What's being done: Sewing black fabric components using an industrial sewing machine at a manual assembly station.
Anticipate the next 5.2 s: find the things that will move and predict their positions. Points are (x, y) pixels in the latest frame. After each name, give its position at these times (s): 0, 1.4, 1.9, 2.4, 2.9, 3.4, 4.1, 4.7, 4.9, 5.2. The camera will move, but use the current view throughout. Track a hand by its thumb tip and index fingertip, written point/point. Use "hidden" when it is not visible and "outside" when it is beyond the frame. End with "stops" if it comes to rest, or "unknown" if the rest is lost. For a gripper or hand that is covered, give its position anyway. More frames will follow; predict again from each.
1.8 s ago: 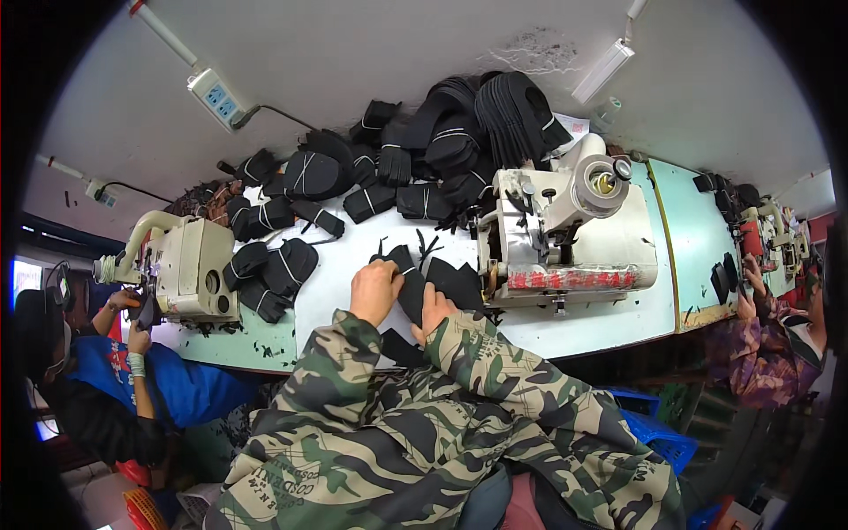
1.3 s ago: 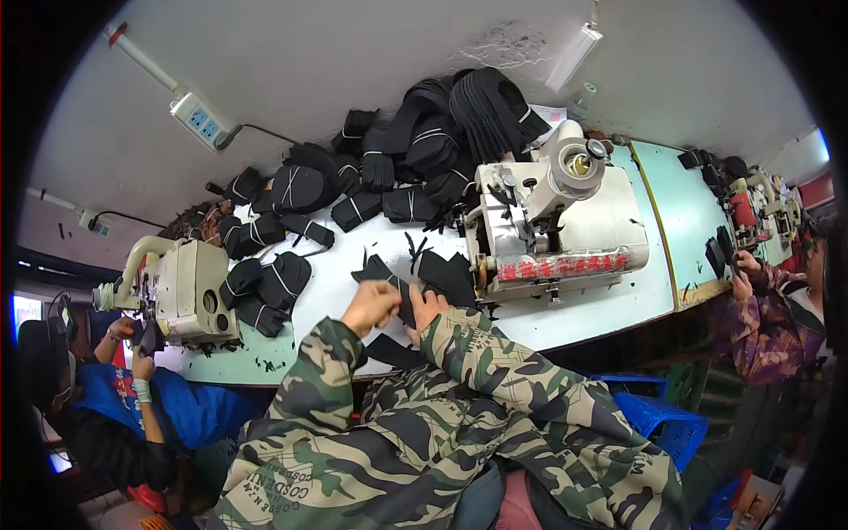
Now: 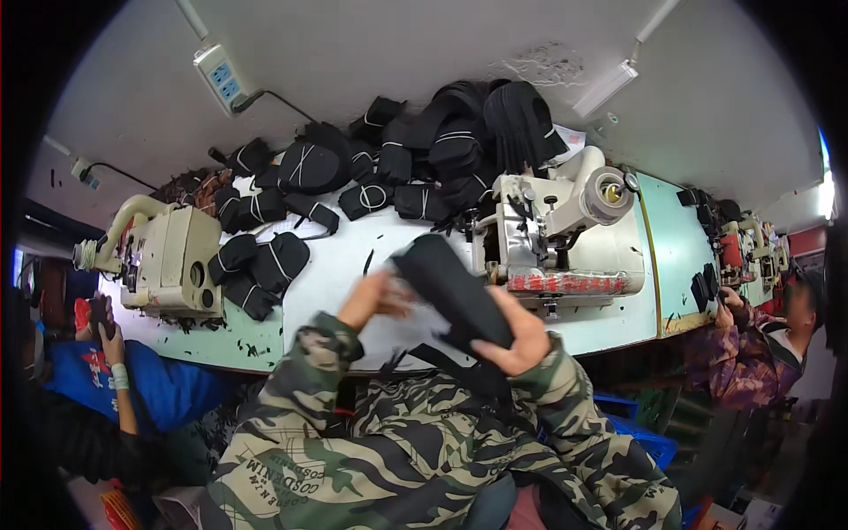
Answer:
stack of curved black fabric pieces: (464, 305) (415, 272) (411, 289) (401, 288) (405, 265) (402, 278) (464, 283) (414, 269) (412, 271) (466, 292)
stack of curved black fabric pieces: hidden hidden hidden hidden hidden (222, 207) (398, 268) (381, 255) (374, 269) (218, 189)
left hand: (391, 285)/(406, 274) (410, 325)/(399, 305) (413, 318)/(404, 309) (390, 322)/(385, 310) (391, 302)/(391, 290) (218, 199)/(226, 199) (367, 300)/(364, 283) (377, 300)/(376, 285) (372, 294)/(378, 275) (262, 211)/(262, 222)
right hand: (478, 345)/(485, 290) (416, 327)/(408, 298) (423, 320)/(431, 298) (409, 321)/(416, 306) (400, 302)/(417, 287) (406, 290)/(410, 285) (439, 306)/(434, 304) (379, 301)/(385, 280) (388, 301)/(388, 284) (467, 289)/(455, 281)

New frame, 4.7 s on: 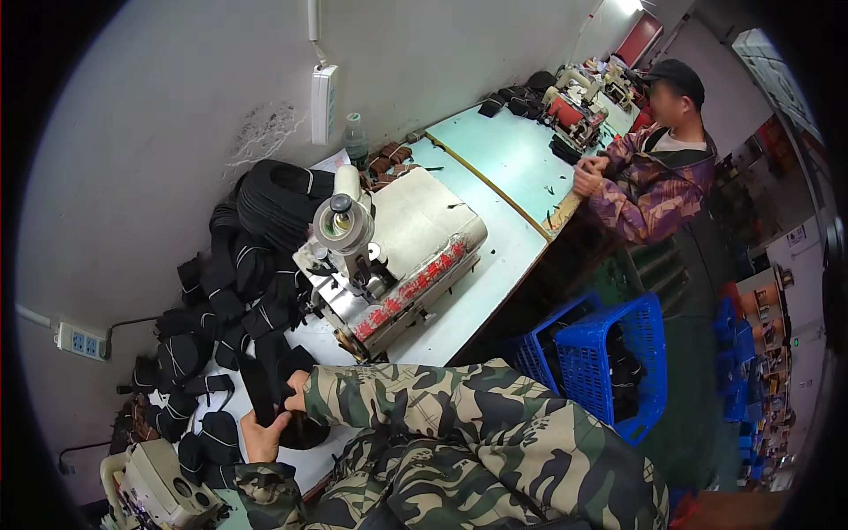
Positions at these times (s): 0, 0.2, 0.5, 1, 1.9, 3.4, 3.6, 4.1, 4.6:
stack of curved black fabric pieces: (299, 368) (301, 370) (340, 362) (343, 349) (327, 399) (298, 376) (311, 379) (336, 354) (324, 364)
stack of curved black fabric pieces: (262, 384) (267, 398) (135, 425) (307, 367) (276, 379) (271, 367) (267, 370) (275, 371) (284, 384)
left hand: (286, 419)/(279, 407) (280, 416)/(274, 400) (169, 419)/(176, 425) (308, 410)/(295, 404) (288, 410)/(291, 404) (293, 397)/(288, 387) (288, 397)/(288, 393) (295, 416)/(274, 410) (276, 411)/(270, 397)
right hand: (294, 413)/(288, 392) (302, 407)/(294, 393) (337, 360)/(326, 360) (350, 380)/(346, 378) (320, 395)/(315, 391) (287, 397)/(285, 393) (303, 399)/(305, 403) (344, 357)/(316, 359) (316, 402)/(317, 397)

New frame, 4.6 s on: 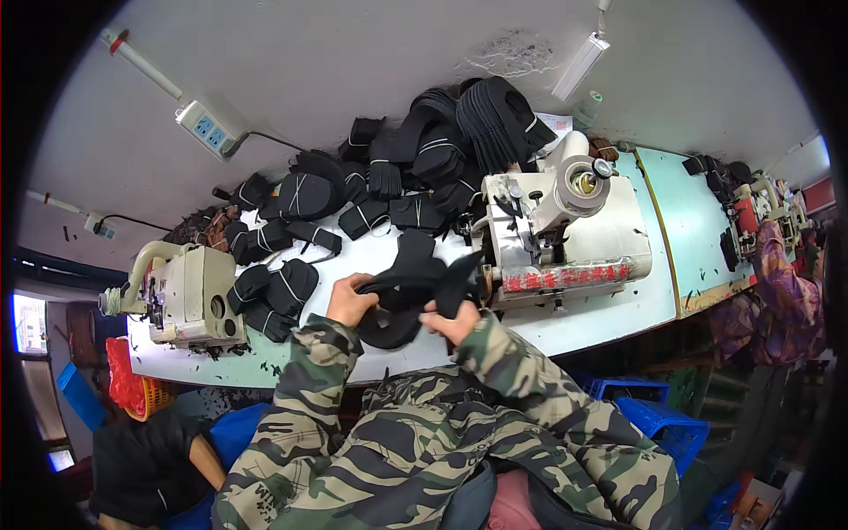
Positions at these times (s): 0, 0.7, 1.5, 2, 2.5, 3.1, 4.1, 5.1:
stack of curved black fabric pieces: (454, 289) (434, 287) (464, 293) (438, 278) (467, 293) (461, 285) (474, 301) (436, 274)
stack of curved black fabric pieces: (398, 281) (314, 273) (407, 280) (398, 279) (369, 297) (395, 268) (404, 287) (396, 277)
left hand: (374, 299)/(375, 283) (288, 257)/(295, 262) (371, 305)/(372, 289) (385, 302)/(392, 296) (398, 321)/(381, 301) (381, 298)/(387, 295) (413, 334)/(405, 301) (404, 319)/(399, 296)
right hand: (423, 317)/(425, 312) (436, 315)/(427, 306) (450, 321)/(447, 310) (405, 307)/(408, 296) (474, 304)/(454, 285) (435, 311)/(439, 299) (469, 315)/(455, 309) (410, 316)/(410, 304)

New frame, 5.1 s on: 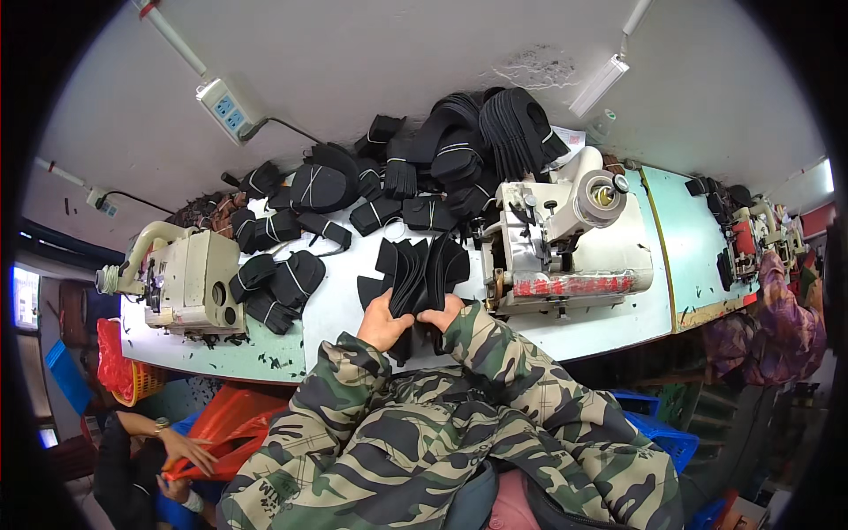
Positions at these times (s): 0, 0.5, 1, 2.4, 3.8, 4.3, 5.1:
stack of curved black fabric pieces: (444, 276) (471, 297) (491, 303) (494, 297) (481, 301) (466, 294) (443, 291)
stack of curved black fabric pieces: (405, 276) (339, 217) (407, 277) (403, 297) (332, 253) (390, 254) (404, 288)
left hand: (411, 318)/(407, 295) (325, 243)/(317, 238) (416, 339)/(412, 304) (413, 346)/(410, 309) (373, 310)/(354, 266) (377, 301)/(388, 287) (418, 321)/(417, 295)
right hand: (416, 316)/(415, 304) (478, 320)/(471, 322) (482, 326)/(478, 325) (489, 311)/(474, 298) (481, 310)/(470, 308) (448, 317)/(451, 314) (423, 320)/(418, 308)

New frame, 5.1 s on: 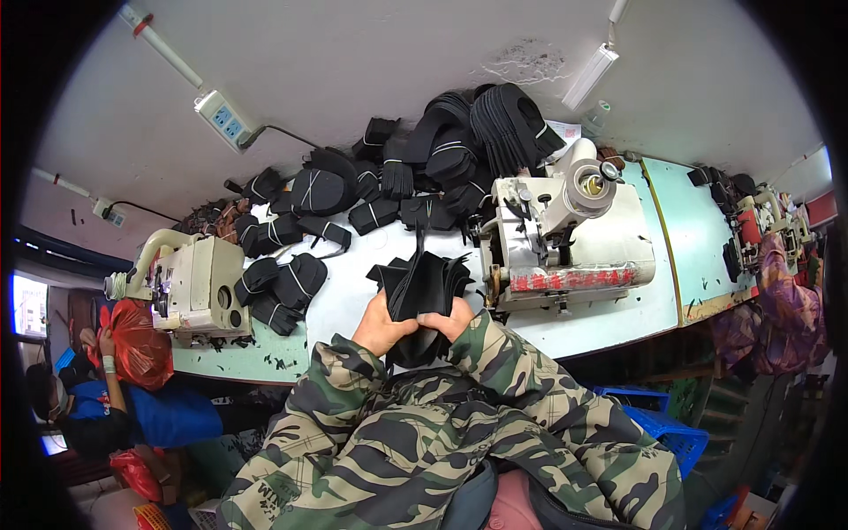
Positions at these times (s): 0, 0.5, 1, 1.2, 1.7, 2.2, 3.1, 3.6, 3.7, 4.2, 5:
stack of curved black fabric pieces: (440, 289) (480, 291) (492, 286) (487, 285) (446, 273) (479, 289) (443, 266) (442, 287) (450, 297) (498, 269) (434, 273)
stack of curved black fabric pieces: (400, 286) (397, 288) (407, 289) (407, 287) (379, 253) (357, 272) (380, 269) (375, 270) (322, 260) (417, 285) (384, 294)
left hand: (415, 318)/(414, 293) (421, 343)/(408, 301) (436, 358)/(434, 312) (431, 352)/(428, 307) (374, 294)/(378, 287) (391, 296)/(366, 271) (372, 290)/(373, 280) (361, 292)/(364, 295) (302, 265)/(303, 269) (423, 345)/(416, 309) (381, 306)/(391, 289)
right hand: (421, 317)/(416, 306) (474, 303)/(462, 292) (484, 302)/(473, 284) (480, 302)/(469, 286) (429, 304)/(431, 299) (471, 299)/(467, 301) (423, 294)/(428, 296) (437, 309)/(433, 289) (466, 303)/(454, 291) (498, 293)/(491, 290) (406, 294)/(412, 277)

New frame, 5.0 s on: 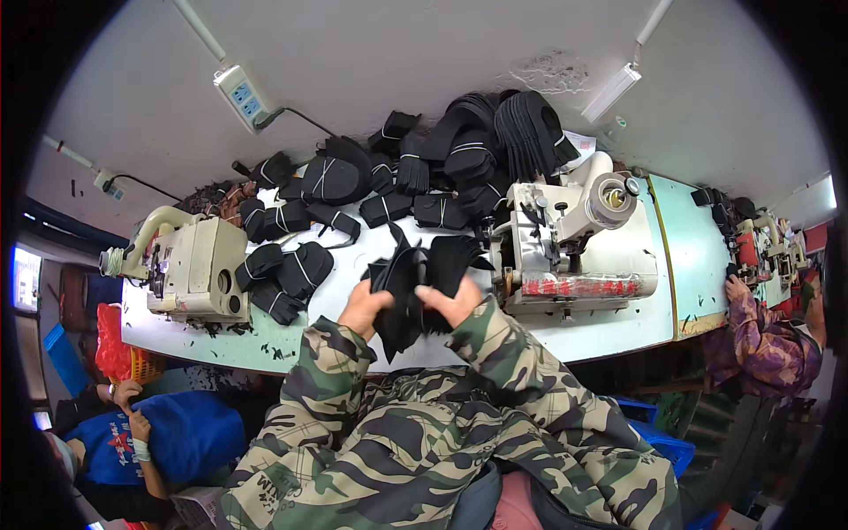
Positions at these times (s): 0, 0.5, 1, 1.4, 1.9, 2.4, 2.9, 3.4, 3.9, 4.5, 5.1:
stack of curved black fabric pieces: (448, 272) (486, 328) (570, 393) (582, 389) (636, 375) (679, 361) (652, 387) (562, 368) (537, 328) (543, 318) (534, 315)
stack of curved black fabric pieces: (395, 289) (414, 254) (385, 269) (405, 261) stops
left hand: (391, 301)/(401, 284) (386, 236)/(392, 228) (349, 283)/(325, 270) (539, 426)/(577, 405) (656, 372)/(663, 349) (680, 371)/(677, 338) (623, 414)/(647, 400) (583, 360)/(576, 293) (522, 283)/(527, 276) (530, 267)/(519, 267) (523, 265)/(509, 260)
right hand: (419, 290)/(425, 274) (499, 359)/(488, 336) (579, 416)/(573, 415) (560, 396)/(567, 386) (632, 367)/(600, 361) (656, 379)/(654, 368) (666, 385)/(647, 371) (567, 381)/(525, 397) (555, 347)/(545, 328) (562, 323)/(546, 315) (554, 319)/(541, 311)

